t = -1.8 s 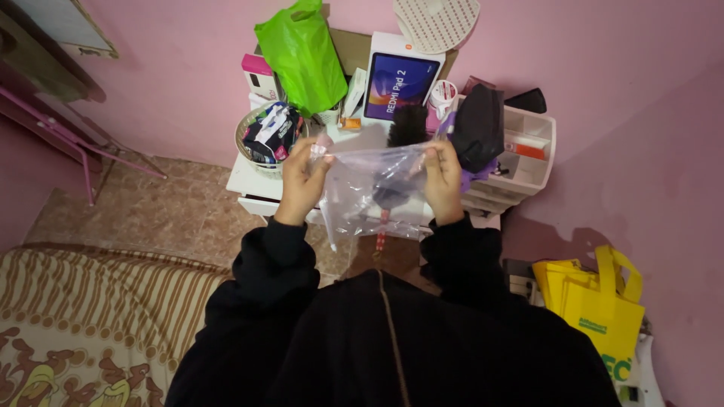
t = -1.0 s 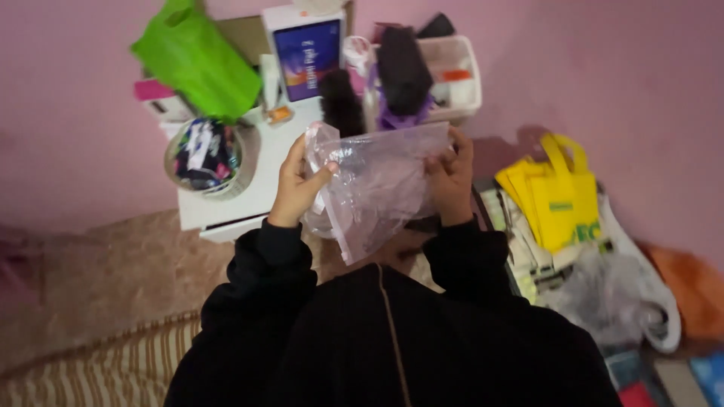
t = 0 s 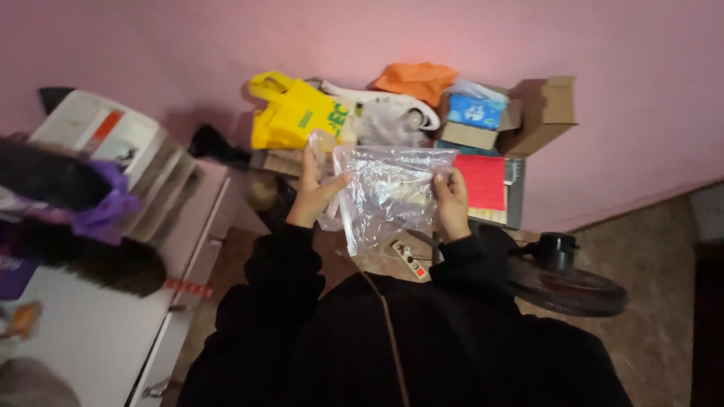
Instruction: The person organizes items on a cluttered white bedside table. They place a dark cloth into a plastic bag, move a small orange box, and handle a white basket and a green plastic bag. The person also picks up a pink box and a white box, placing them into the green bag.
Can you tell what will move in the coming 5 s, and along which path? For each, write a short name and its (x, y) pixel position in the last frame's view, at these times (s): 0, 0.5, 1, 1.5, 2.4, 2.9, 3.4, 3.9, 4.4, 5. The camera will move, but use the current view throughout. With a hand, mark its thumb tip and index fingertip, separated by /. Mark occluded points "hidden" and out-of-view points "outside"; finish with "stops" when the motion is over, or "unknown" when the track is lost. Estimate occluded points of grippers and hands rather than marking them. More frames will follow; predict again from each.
clear zip pouch: (393, 194) (446, 170) (474, 86) (454, 118) (450, 157) (454, 157) (435, 160) stops
thin translucent plastic bag: (328, 187) (391, 143) (421, 112) (431, 118) (415, 123) (385, 155) (283, 234) (185, 326) (131, 394) (87, 404)
left hand: (345, 180)/(307, 139) (408, 158)/(375, 123) (418, 93)/(392, 63) (432, 104)/(414, 73) (403, 105)/(384, 79) (360, 132)/(337, 105) (247, 222)/(245, 216) (142, 344)/(133, 340) outside outside
right hand: (438, 173)/(437, 170) (487, 163)/(485, 160) (510, 76)/(510, 71) (460, 102)/(466, 84) (438, 156)/(445, 144) (415, 155)/(422, 132) (315, 179)/(309, 159) (189, 265)/(187, 260) (140, 308)/(131, 298) (58, 329)/(45, 331)

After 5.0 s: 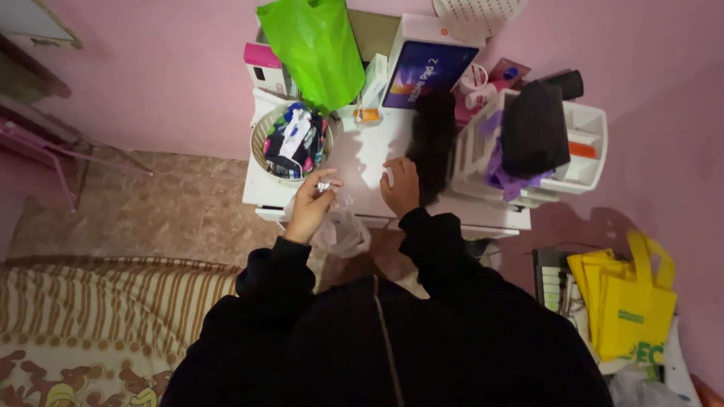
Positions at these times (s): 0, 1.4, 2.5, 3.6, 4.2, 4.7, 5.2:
thin translucent plastic bag: (342, 230) (381, 130) (417, 308) (547, 330) (478, 316) (444, 325) (385, 312)
small orange sachet: (369, 114) hidden (425, 221) (509, 240) (458, 243) (435, 249) (393, 242)
left hand: (332, 192)/(334, 171) (355, 126)/(358, 115) (423, 262)/(425, 256) (544, 278)/(552, 272) (483, 277)/(487, 268) (453, 286)/(456, 279) (375, 273)/(380, 265)
right hand: (385, 174)/(384, 167) (367, 139)/(370, 131) (440, 250)/(435, 239) (613, 332)/(606, 321) (484, 331)/(492, 287) (446, 296)/(455, 272) (403, 275)/(401, 266)

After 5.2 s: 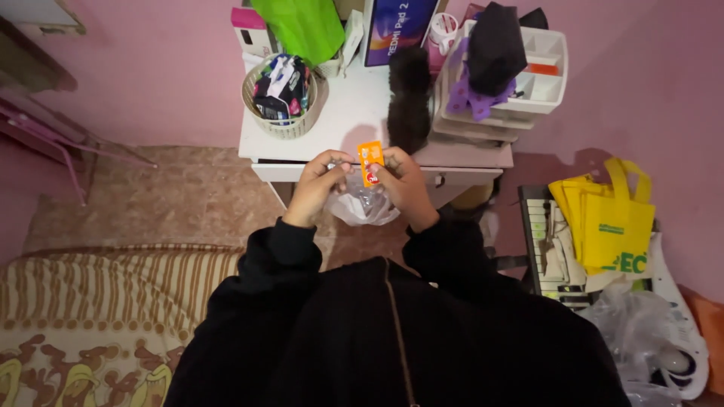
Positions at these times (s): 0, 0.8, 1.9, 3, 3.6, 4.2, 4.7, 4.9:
thin translucent plastic bag: (361, 202) (327, 170) (272, 131) (298, 134) (336, 182) (331, 201) (346, 199) (344, 188)
black feather duster: (408, 104) (408, 104) (408, 104) (411, 108) (383, 137) (386, 155) (369, 171) (401, 164)
small orange sachet: (371, 163) (337, 130) hidden hidden hidden hidden hidden hidden
left hand: (348, 165)/(353, 161) (300, 142)/(304, 136) (232, 118)/(234, 115) (268, 132)/(269, 129) (305, 162)/(306, 158) (311, 175)/(313, 170) (317, 178)/(319, 174) (319, 175)/(321, 171)
right hand: (373, 165)/(372, 159) (336, 129)/(338, 125) (265, 50)/(256, 45) (399, 147)/(408, 140) (413, 180)/(414, 167) (416, 212)/(417, 195) (407, 219)/(410, 204) (416, 218)/(420, 204)

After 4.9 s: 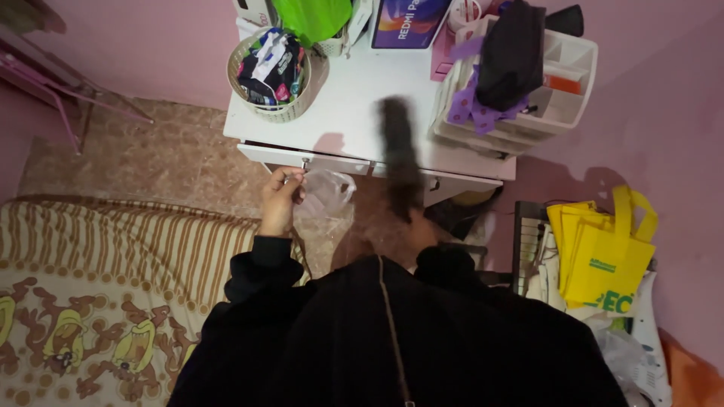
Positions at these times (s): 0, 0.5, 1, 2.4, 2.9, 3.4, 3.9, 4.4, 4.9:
thin translucent plastic bag: (325, 192) (327, 193) (307, 194) (292, 200) (292, 197) (301, 191) (308, 173) (332, 158) (300, 193)
black feather duster: (400, 158) (346, 191) (408, 143) (351, 164) (334, 206) (360, 175) (422, 132) (415, 111) (408, 109)
left hand: (299, 175)/(301, 170) (301, 172)/(303, 168) (272, 170)/(274, 166) (259, 177)/(260, 171) (256, 179)/(257, 174) (271, 170)/(271, 165) (274, 155)/(275, 150) (297, 145)/(299, 141) (278, 157)/(279, 152)
right hand: (403, 224)/(410, 209) (387, 235)/(390, 218) (409, 214)/(417, 197) (381, 202)/(388, 190) (391, 231)/(378, 211) (400, 234)/(399, 215) (414, 201)/(422, 184) (409, 177)/(415, 160) (403, 169)/(411, 153)

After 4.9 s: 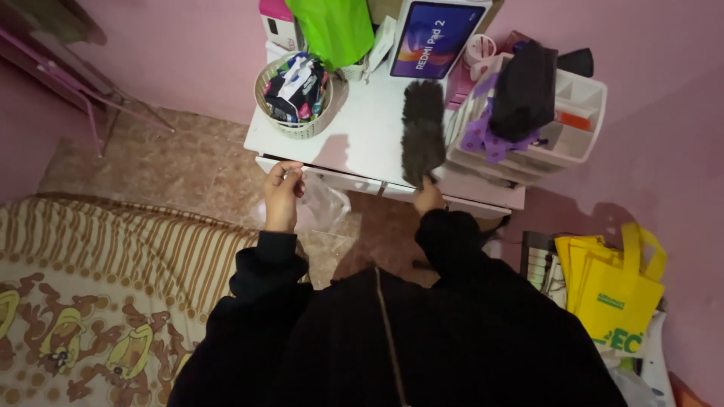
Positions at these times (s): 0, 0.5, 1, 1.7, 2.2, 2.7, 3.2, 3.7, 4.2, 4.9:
thin translucent plastic bag: (317, 206) (323, 194) (318, 221) (351, 186) (376, 151) (357, 134) (349, 117) (352, 120) (361, 120) (367, 133)
black feather duster: (423, 132) (414, 132) (354, 229) (422, 126) (410, 95) stops
left hand: (298, 170)/(300, 165) (291, 176)/(292, 170) (299, 173)/(300, 168) (324, 162)/(326, 157) (356, 108)/(358, 100) (325, 137)/(323, 123) (309, 105)/(313, 96) (327, 107)/(333, 98) (330, 125)/(335, 107) (318, 105)/(284, 65)
right hand: (416, 189)/(424, 174) (421, 197)/(424, 177) (387, 251)/(378, 231) (409, 187)/(423, 166) (386, 160)/(388, 147) (390, 125)/(393, 113) (386, 100)/(385, 91) (362, 111)/(355, 108) (388, 121)/(379, 98) (371, 118)/(364, 113)

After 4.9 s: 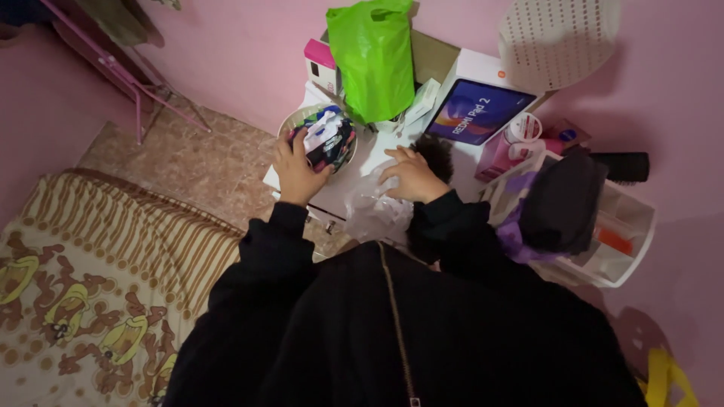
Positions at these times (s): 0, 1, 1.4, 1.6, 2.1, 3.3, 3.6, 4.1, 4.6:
thin translucent plastic bag: (378, 209) (374, 199) (370, 207) (370, 207) (370, 207) (366, 201) (365, 196) (366, 197) (353, 203)
black floral sanitary pad pack: (322, 137) (325, 125) (332, 106) (374, 136) (394, 134) (395, 145) stops
left hand: (334, 170)/(306, 128) (317, 150)/(306, 130) (324, 137)/(308, 113) (362, 156)/(356, 132) (318, 164)/(305, 139) (340, 206)/(340, 196) (318, 189)/(335, 189) (333, 210)/(342, 173) (325, 207)/(326, 190)
right hand: (386, 192)/(380, 186) (387, 183)/(381, 177) (383, 164)/(407, 101) (377, 159)/(389, 97) (419, 140)/(428, 125) (390, 199)/(391, 190) (407, 171)/(397, 165) (394, 206)/(379, 156) (383, 206)/(366, 178)

